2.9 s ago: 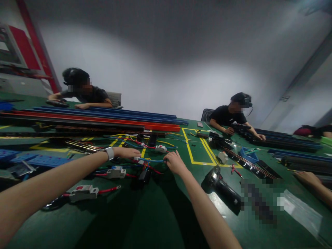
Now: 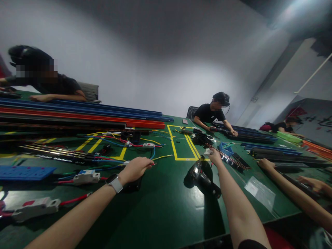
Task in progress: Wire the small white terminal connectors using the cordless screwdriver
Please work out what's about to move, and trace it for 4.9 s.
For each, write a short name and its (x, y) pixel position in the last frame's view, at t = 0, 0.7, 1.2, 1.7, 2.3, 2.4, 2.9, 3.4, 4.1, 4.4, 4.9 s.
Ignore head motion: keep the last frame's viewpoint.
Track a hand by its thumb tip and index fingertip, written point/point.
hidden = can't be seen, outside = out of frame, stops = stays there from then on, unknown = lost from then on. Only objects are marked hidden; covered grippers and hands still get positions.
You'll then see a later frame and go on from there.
black cordless screwdriver: (202, 180) (202, 180) (202, 180) (202, 180) (202, 180) (196, 180) (200, 179) (177, 206) (167, 209) (168, 210) (168, 213)
black module with colored wires: (133, 185) (132, 186) (132, 186) (132, 185) (136, 185) (136, 185) (137, 186) (139, 182) stops
left hand: (150, 166)/(154, 165) (151, 167)/(153, 167) (150, 167)/(153, 166) (150, 169)/(151, 168) (155, 172)/(153, 170) stops

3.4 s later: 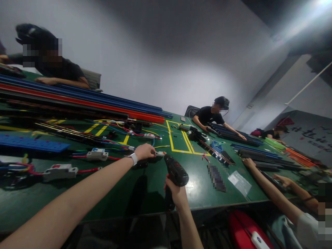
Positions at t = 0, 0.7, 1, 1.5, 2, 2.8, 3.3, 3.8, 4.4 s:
black cordless screwdriver: (175, 174) (167, 179) (168, 180) (168, 183) (168, 182) (168, 183) (168, 183) (166, 183) (165, 182)
right hand: (166, 178)/(167, 176) (162, 184)/(161, 182) stops

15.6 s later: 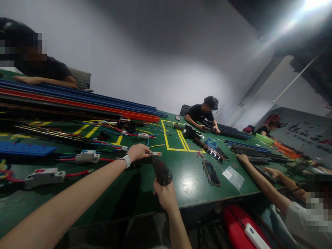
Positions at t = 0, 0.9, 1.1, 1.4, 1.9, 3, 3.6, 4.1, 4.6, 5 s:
black cordless screwdriver: (162, 174) (161, 174) (161, 174) (161, 174) (161, 174) (178, 149) (182, 149) stops
small white terminal connector: (156, 154) (156, 153) (156, 154) (156, 154) (156, 154) (155, 146) (152, 145) (152, 146) (153, 149) (156, 153)
short red wire: (200, 156) (200, 156) (200, 156) (200, 156) (200, 156) (200, 156) (195, 149) (165, 144) (164, 148) (163, 153)
left hand: (151, 155)/(151, 153) (150, 155)/(150, 152) (150, 155)/(150, 152) (150, 154)/(151, 152) (150, 154)/(151, 152) (149, 149)/(151, 145) (147, 148)/(148, 145) (148, 149)/(148, 146) (149, 151)/(149, 148) (155, 156)/(158, 150)
right hand: (157, 183)/(154, 183) (156, 182)/(155, 181) (156, 182)/(155, 182) (156, 183)/(155, 181) (156, 182)/(155, 181) (178, 153)/(183, 151) (197, 148)/(199, 150) (166, 146)/(163, 145) (164, 149)/(161, 149) (164, 154)/(162, 154)

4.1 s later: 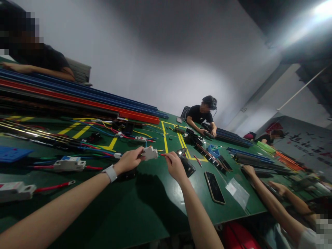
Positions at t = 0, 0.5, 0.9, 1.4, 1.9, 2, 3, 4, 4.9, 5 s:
black cordless screwdriver: (185, 161) (185, 161) (185, 161) (185, 161) (181, 158) (180, 158) (186, 198) (179, 199) stops
small white terminal connector: (149, 154) (151, 157) (154, 163) (158, 163) (157, 163) (157, 164) (157, 168) stops
short red wire: (164, 155) (163, 159) (162, 164) (163, 166) (162, 168) (163, 169) (162, 172) stops
left hand: (144, 157)/(145, 153) (145, 160)/(146, 156) (152, 166)/(156, 159) (158, 165)/(161, 162) (159, 166)/(160, 163) (159, 167)/(160, 163) (157, 169)/(158, 166) stops
right hand: (166, 157)/(162, 154) (164, 160)/(160, 159) (163, 164)/(160, 164) (162, 165)/(163, 164) (178, 165)/(183, 152) (180, 164)/(184, 153) (178, 198)/(178, 198) (170, 200)/(171, 204) stops

